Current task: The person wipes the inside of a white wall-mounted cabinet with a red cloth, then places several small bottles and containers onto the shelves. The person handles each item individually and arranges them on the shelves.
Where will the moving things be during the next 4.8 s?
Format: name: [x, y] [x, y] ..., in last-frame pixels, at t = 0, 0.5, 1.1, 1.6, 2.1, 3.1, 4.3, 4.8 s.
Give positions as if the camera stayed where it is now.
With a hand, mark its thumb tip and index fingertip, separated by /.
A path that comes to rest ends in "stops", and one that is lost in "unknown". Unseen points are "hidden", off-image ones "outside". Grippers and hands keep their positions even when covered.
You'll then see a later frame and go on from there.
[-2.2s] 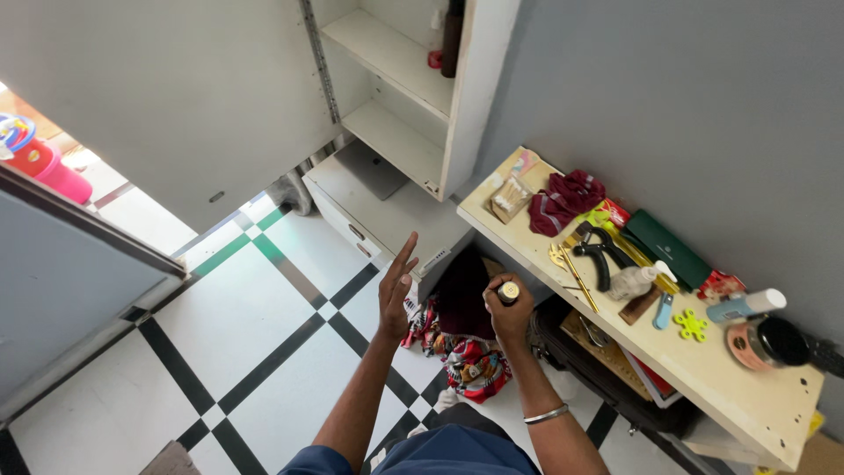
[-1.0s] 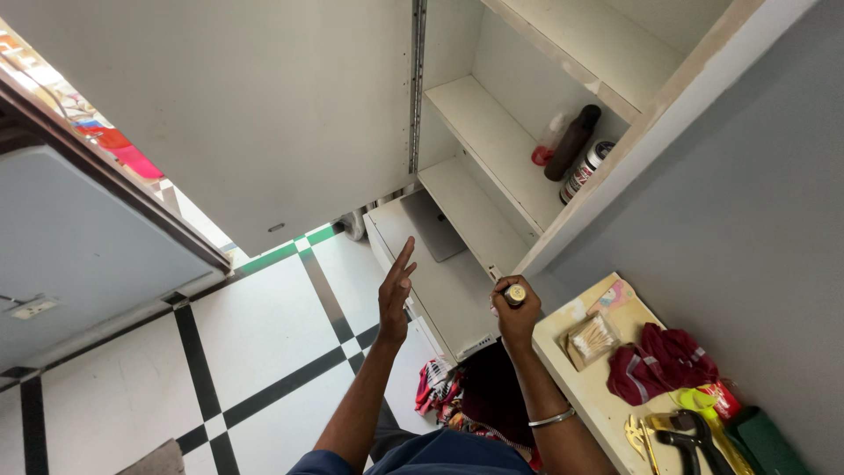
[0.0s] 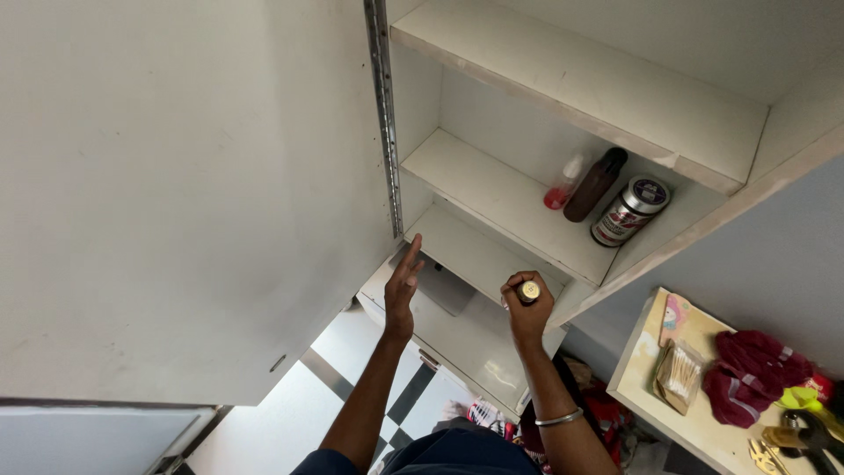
small dark bottle with gold cap and red label: [527, 293] [550, 251] [581, 243] [585, 242] [588, 239] [573, 247] stops
left hand: [410, 276]/[414, 238] [446, 225]/[449, 193] [492, 183]/[500, 161] [503, 184]/[507, 173] [504, 176]/[514, 165] [494, 183]/[515, 170] [576, 372]/[608, 340] outside/[712, 454]
right hand: [505, 286]/[511, 284] [530, 241]/[536, 237] [563, 233]/[568, 228] [570, 220]/[579, 217] [572, 209]/[592, 207] [557, 241]/[610, 240] outside/[704, 447] outside

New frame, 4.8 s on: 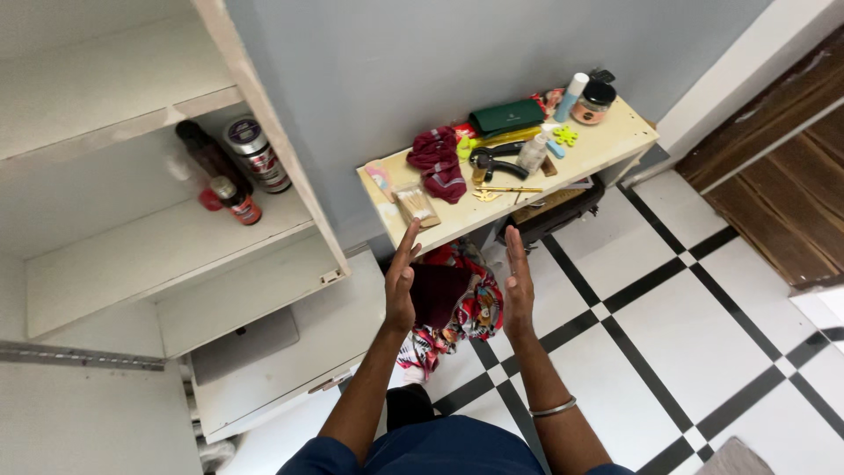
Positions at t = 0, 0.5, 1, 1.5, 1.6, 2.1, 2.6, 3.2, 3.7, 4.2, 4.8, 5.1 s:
peach jar with black lid: [593, 103] [593, 103] [593, 103] [593, 103] [593, 103] [593, 103] [593, 103] [593, 103] [593, 103] [593, 103] [593, 103] [613, 112]
left hand: [407, 268]/[412, 221] [505, 218]/[511, 184] [564, 167]/[573, 143] [602, 164]/[608, 144] [612, 165]/[616, 145] [681, 163]/[673, 139] [689, 152]/[679, 129] [657, 94]/[646, 74] [624, 82]/[608, 66] [612, 77]/[589, 66] [599, 82]/[570, 79] [603, 81]/[570, 79]
right hand: [510, 277]/[516, 230] [597, 249]/[608, 213] [644, 211]/[662, 186] [682, 209]/[696, 190] [695, 208]/[704, 187] [778, 195]/[769, 169] [786, 181]/[772, 156] [740, 115]/[731, 96] [697, 89]/[693, 68] [659, 85]/[658, 59] [629, 101]/[626, 68] [626, 110]/[622, 75]

